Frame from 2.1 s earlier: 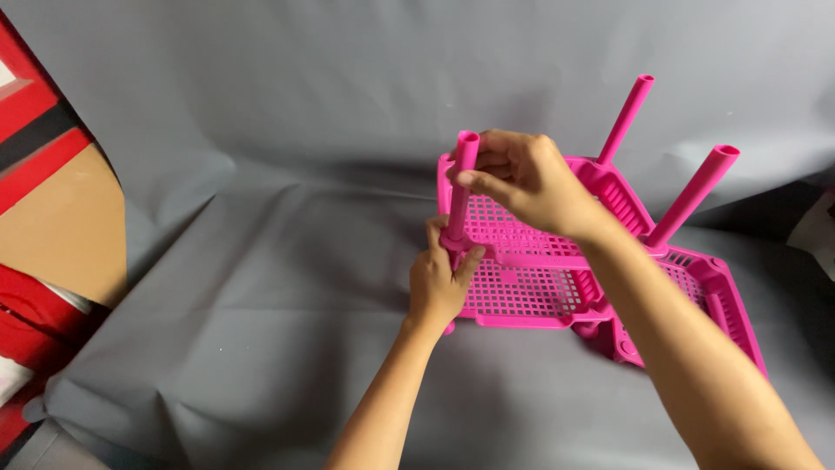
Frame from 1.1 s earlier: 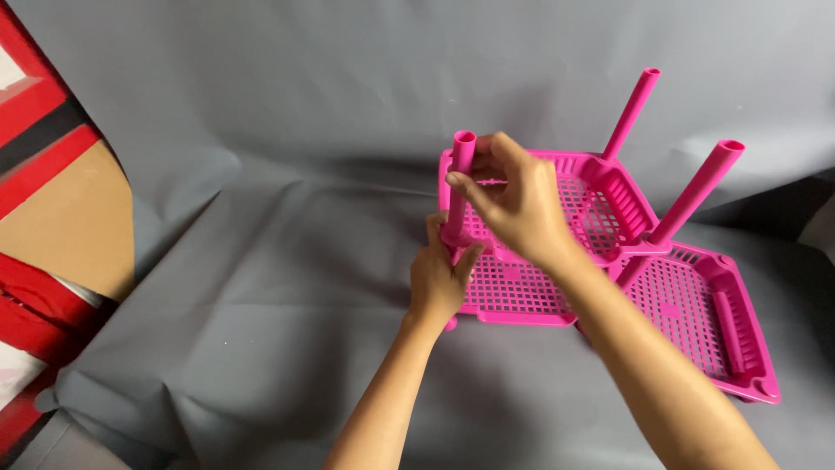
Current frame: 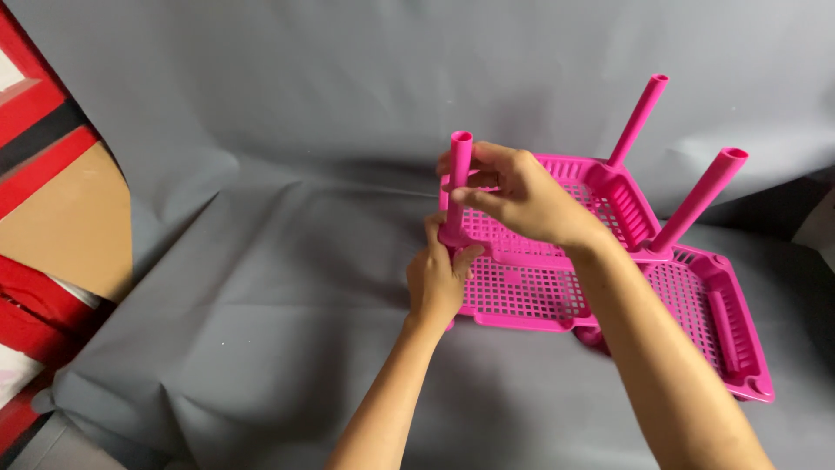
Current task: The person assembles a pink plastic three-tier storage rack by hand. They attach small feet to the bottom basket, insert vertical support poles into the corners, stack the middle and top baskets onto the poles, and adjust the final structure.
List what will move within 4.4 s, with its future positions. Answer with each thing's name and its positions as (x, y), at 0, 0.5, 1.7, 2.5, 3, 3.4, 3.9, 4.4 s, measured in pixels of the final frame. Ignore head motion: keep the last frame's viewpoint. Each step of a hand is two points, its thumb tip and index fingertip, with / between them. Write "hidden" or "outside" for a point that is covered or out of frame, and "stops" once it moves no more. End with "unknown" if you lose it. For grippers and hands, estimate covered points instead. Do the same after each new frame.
pink support pole: hidden hidden (710, 281) (494, 95) (463, 109) stops
left hand: (486, 244)/(452, 218) (476, 244)/(431, 209) (602, 306)/(610, 265) (470, 227)/(456, 210) (469, 225)/(457, 203) (471, 224)/(458, 201) (472, 224)/(459, 203) (466, 230)/(458, 210)
right hand: (450, 185)/(445, 162) (491, 209)/(489, 174) (712, 289)/(716, 274) (487, 94)/(497, 89) (457, 119)/(469, 107) (454, 123)/(467, 95) (450, 121)/(465, 95) (444, 123)/(464, 90)

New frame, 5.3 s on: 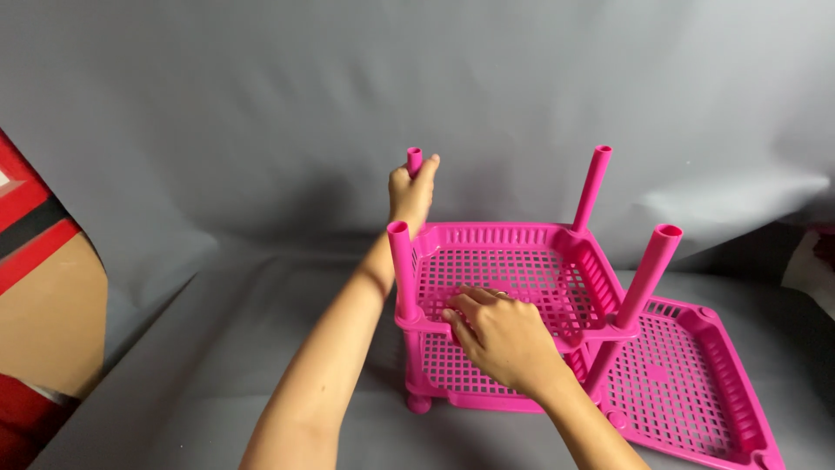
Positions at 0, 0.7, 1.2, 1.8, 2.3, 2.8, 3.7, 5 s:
pink plastic basket tray: (665, 376) (665, 376) (665, 376) (665, 376) (665, 376) (665, 376) (670, 364) (537, 166)
left hand: (433, 158)/(421, 186) (433, 164)/(417, 200) (437, 163)/(421, 198) (441, 174)/(420, 194) (436, 185)/(418, 197) (367, 272)/(359, 243) (639, 446)/(610, 384) (384, 162)/(392, 139)
right hand: (447, 316)/(456, 309) (449, 320)/(460, 318) (450, 319)/(461, 317) (449, 318)/(456, 311) (449, 317)/(456, 310) (522, 330)/(523, 328) (770, 418)/(765, 393) (646, 117)/(640, 97)

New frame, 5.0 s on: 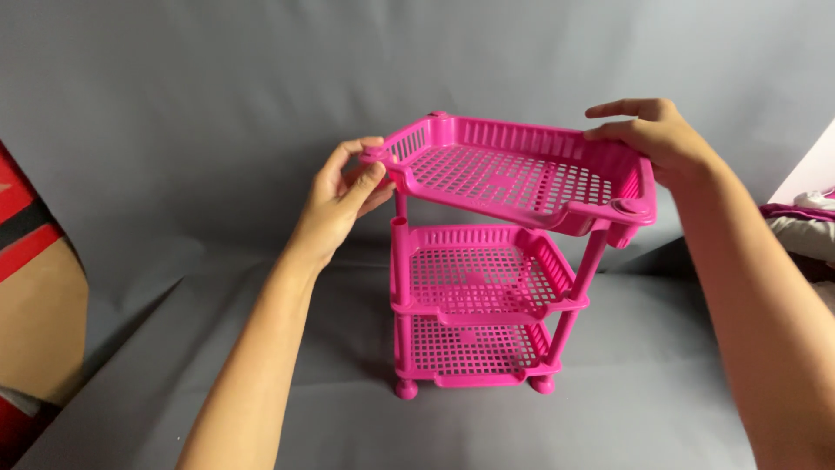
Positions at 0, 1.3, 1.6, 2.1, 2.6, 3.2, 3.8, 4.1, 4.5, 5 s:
pink plastic rack frame: (479, 300) (479, 300) (479, 300) (476, 310) (476, 310) (481, 306) (482, 308) (483, 309) (484, 309) (454, 302)
pink plastic basket tray: (509, 172) (490, 181) (490, 184) (487, 188) (489, 184) (497, 182) (502, 187) (504, 189) (503, 188) (476, 186)
pink support pole: (401, 261) (401, 261) (401, 261) (397, 266) (398, 266) (400, 261) (406, 264) (407, 264) (407, 263) (362, 231)
left hand: (377, 166)/(383, 147) (390, 202)/(395, 188) (388, 206)/(385, 193) (382, 195)/(388, 252) (383, 195)/(391, 249) (381, 194)/(394, 248) (389, 197)/(395, 255) (392, 200)/(394, 254) (390, 197)/(398, 247) (457, 220)/(365, 207)
right hand: (597, 134)/(592, 118) (650, 165)/(602, 152) (652, 168)/(603, 154) (648, 173)/(600, 156) (647, 169)/(604, 151) (642, 184)/(612, 158) (631, 183)/(591, 216) (628, 188)/(599, 224) (625, 187)/(607, 230) (568, 238)/(535, 230)

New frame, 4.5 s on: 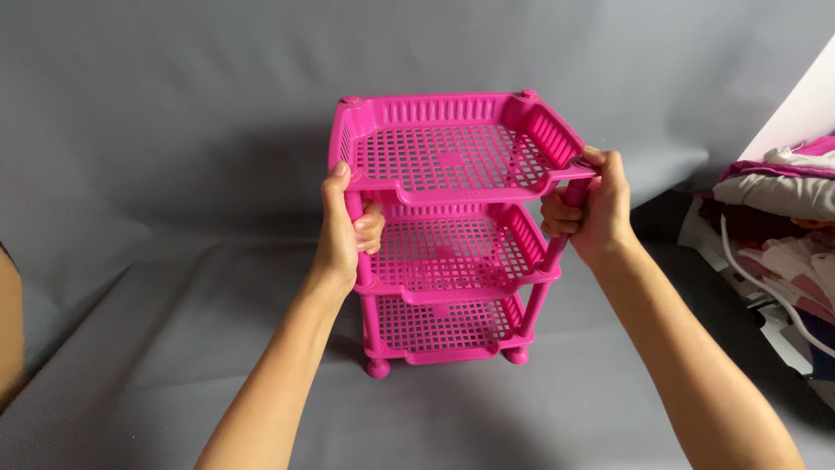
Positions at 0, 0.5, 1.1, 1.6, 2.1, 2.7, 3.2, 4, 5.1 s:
pink plastic rack frame: (447, 282) (417, 278) (422, 271) (429, 269) (429, 271) (431, 270) (429, 273) (453, 264) (461, 267)
pink plastic basket tray: (454, 151) (416, 149) (410, 142) (422, 141) (420, 142) (422, 143) (421, 146) (465, 145) (462, 141)
pink support pole: (357, 239) (299, 206) (314, 187) hidden hidden hidden hidden hidden hidden
left hand: (336, 166)/(350, 221) (411, 190)/(310, 179) (393, 182)/(320, 154) (373, 170)/(333, 142) (377, 171)/(336, 141) (379, 171)/(337, 141) (373, 171)/(305, 150) (402, 177)/(366, 175) (406, 172)/(393, 158)
right hand: (589, 147)/(571, 194) (527, 204)/(494, 197) (554, 149)/(495, 184) (565, 140)/(517, 199) (553, 125)/(520, 193) (538, 136)/(530, 188) (539, 138)/(528, 190) (433, 241)/(412, 234) (610, 110)/(580, 173)

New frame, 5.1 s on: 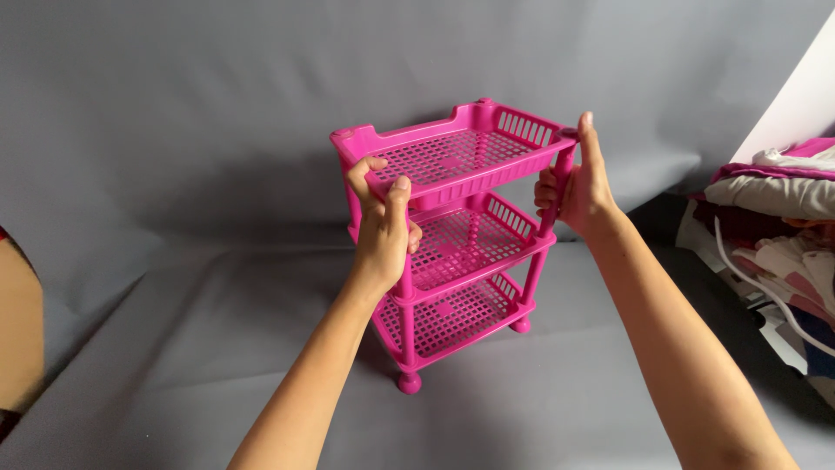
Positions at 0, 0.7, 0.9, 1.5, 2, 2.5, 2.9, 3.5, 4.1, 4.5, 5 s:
pink plastic rack frame: (454, 268) (447, 264) (447, 264) (420, 276) (431, 261) (452, 264) (439, 267) (434, 265) stops
pink plastic basket tray: (453, 150) (451, 149) (451, 149) (429, 162) (444, 150) (469, 153) (445, 148) stops
pink support pole: hidden hidden hidden hidden (338, 181) (364, 211) (358, 224) (353, 230) stops
pink support pole: (556, 191) (556, 188) (556, 188) (520, 185) hidden hidden hidden hidden hidden hidden hidden
left hand: (400, 179)/(389, 166) (339, 177)/(315, 152) (327, 178)/(319, 157) (335, 225)/(339, 215) (474, 272)/(465, 253) (338, 181)/(344, 173) (334, 181)/(375, 211) (345, 156)/(372, 197) (332, 155)/(363, 198) (358, 233)/(358, 211) (356, 239)/(350, 211)
right hand: (591, 119)/(566, 179) (603, 167)/(601, 165) (434, 318)/(468, 272) (448, 306)/(458, 287) (486, 258)/(487, 233) (578, 200)/(552, 235) (595, 161)/(543, 208) (563, 143)/(546, 194) (560, 144)/(543, 193) (527, 216)/(527, 201) (526, 231)/(528, 212)

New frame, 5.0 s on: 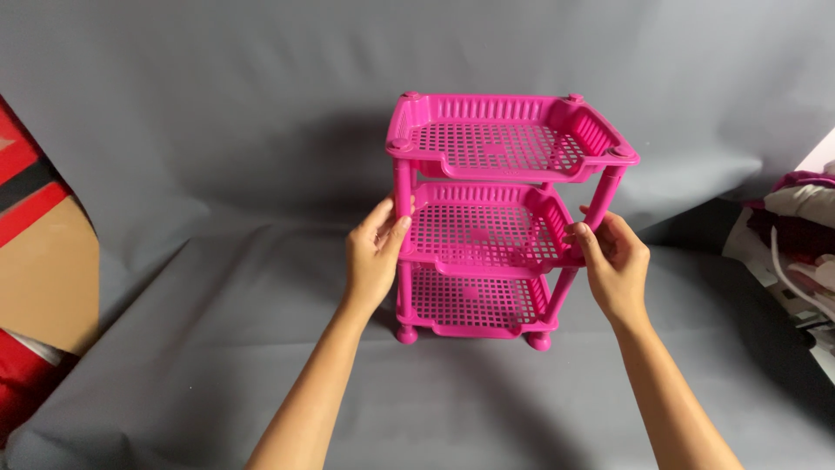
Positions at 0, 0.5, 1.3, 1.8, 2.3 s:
left hand: (407, 219)/(404, 191) (422, 290)/(392, 244) (424, 306)/(406, 266) unknown
right hand: (578, 225)/(581, 207) (580, 293)/(618, 252) (620, 285)/(621, 250) unknown

